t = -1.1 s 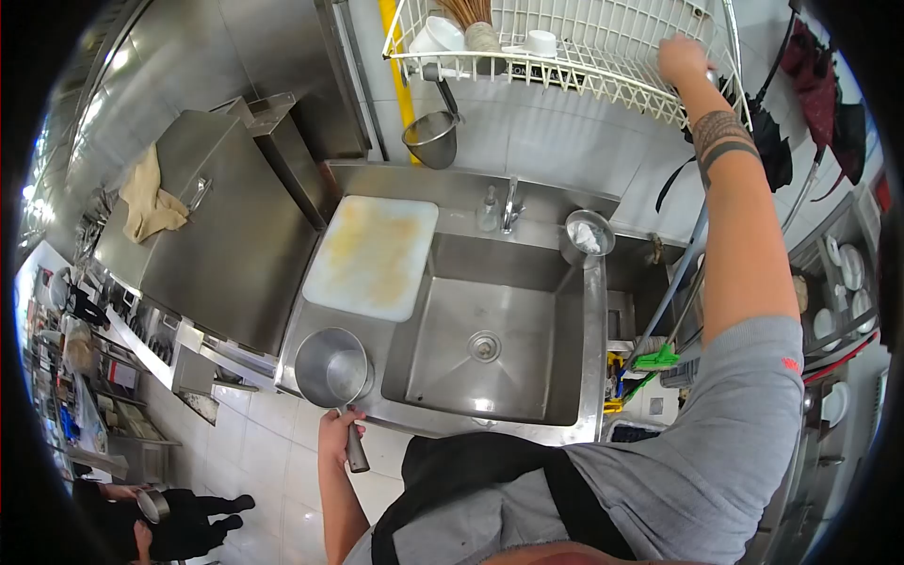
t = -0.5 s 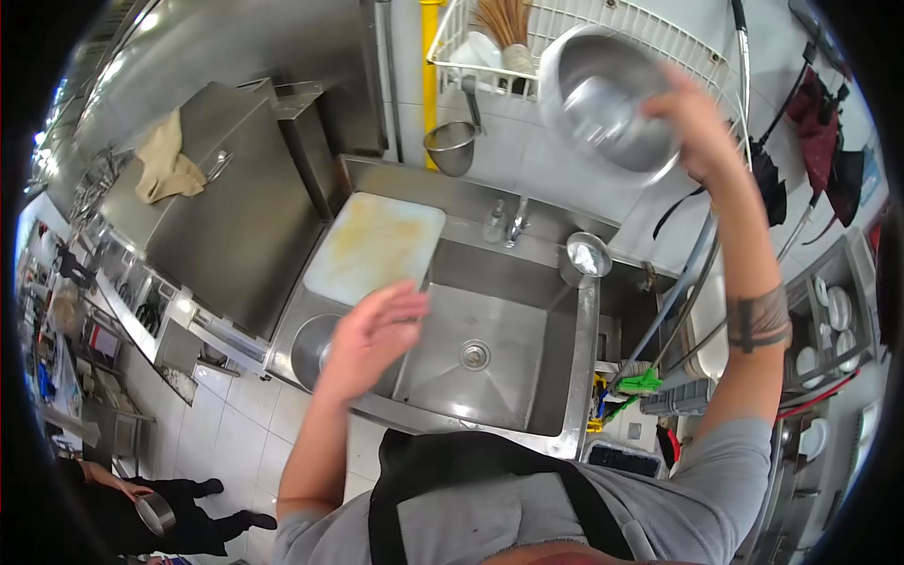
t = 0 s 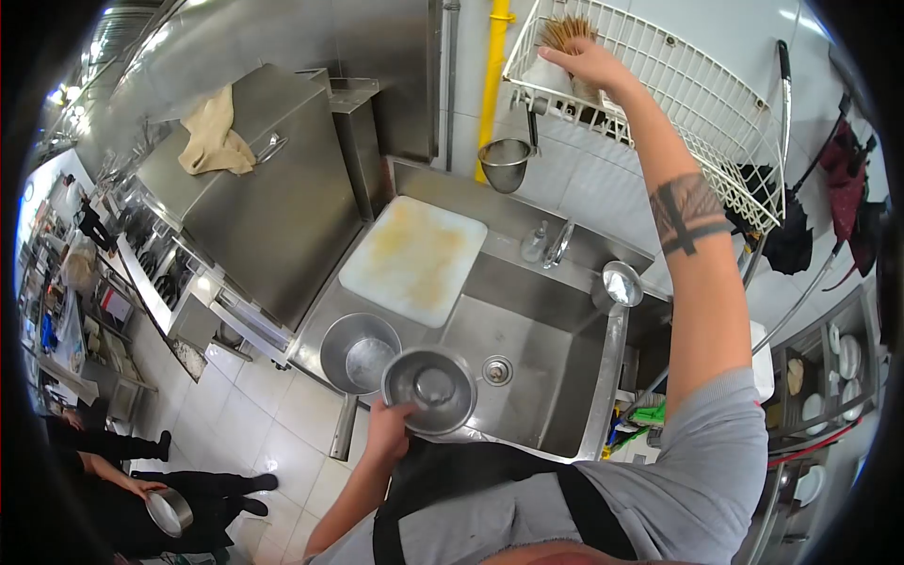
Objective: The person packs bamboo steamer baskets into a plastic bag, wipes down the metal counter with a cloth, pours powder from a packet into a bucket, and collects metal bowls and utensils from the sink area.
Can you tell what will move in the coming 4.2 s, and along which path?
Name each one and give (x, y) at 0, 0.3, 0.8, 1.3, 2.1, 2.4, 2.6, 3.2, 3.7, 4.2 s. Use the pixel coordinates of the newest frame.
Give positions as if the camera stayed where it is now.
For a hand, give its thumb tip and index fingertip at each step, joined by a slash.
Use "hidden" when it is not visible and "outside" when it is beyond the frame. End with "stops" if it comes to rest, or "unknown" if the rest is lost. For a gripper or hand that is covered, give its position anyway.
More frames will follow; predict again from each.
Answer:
metal saucepan with handle: (360, 355) (360, 355) (360, 355) (360, 355) (360, 355) (360, 355) (360, 355) (319, 365) (207, 395) (172, 294)
stack of metal bowls: (429, 390) (422, 406) (433, 404) (495, 417) (295, 515) (301, 526) (288, 546) (255, 559) (221, 516) (178, 478)
bamboo wok brush: (576, 51) (576, 51) (576, 51) (576, 51) (433, 211) (338, 334) (319, 347) (295, 362) (177, 394) (151, 292)
large white plastic tub: (547, 73) (547, 73) (647, 19) (446, 348) (218, 508) stops
small white plastic cup: (593, 54) (580, 36) (521, 26) (292, 469) (292, 469) (292, 469) (292, 469) hidden hidden hidden
left hand: (415, 401)/(410, 384) (408, 418)/(405, 402) (401, 389)/(411, 369) (458, 389)/(486, 368) (269, 506)/(263, 482) (277, 518)/(272, 499) (268, 539)/(263, 522) (235, 550)/(238, 546) (207, 512)/(210, 509) (170, 479)/(173, 478)
right hand: (543, 54)/(564, 45) (593, 13)/(589, 18) outside (522, 163)/(510, 154) (426, 239)/(430, 215) (341, 355)/(354, 330) (333, 409)/(357, 406) (306, 422)/(309, 424) (223, 442)/(225, 434) (169, 326)/(173, 325)

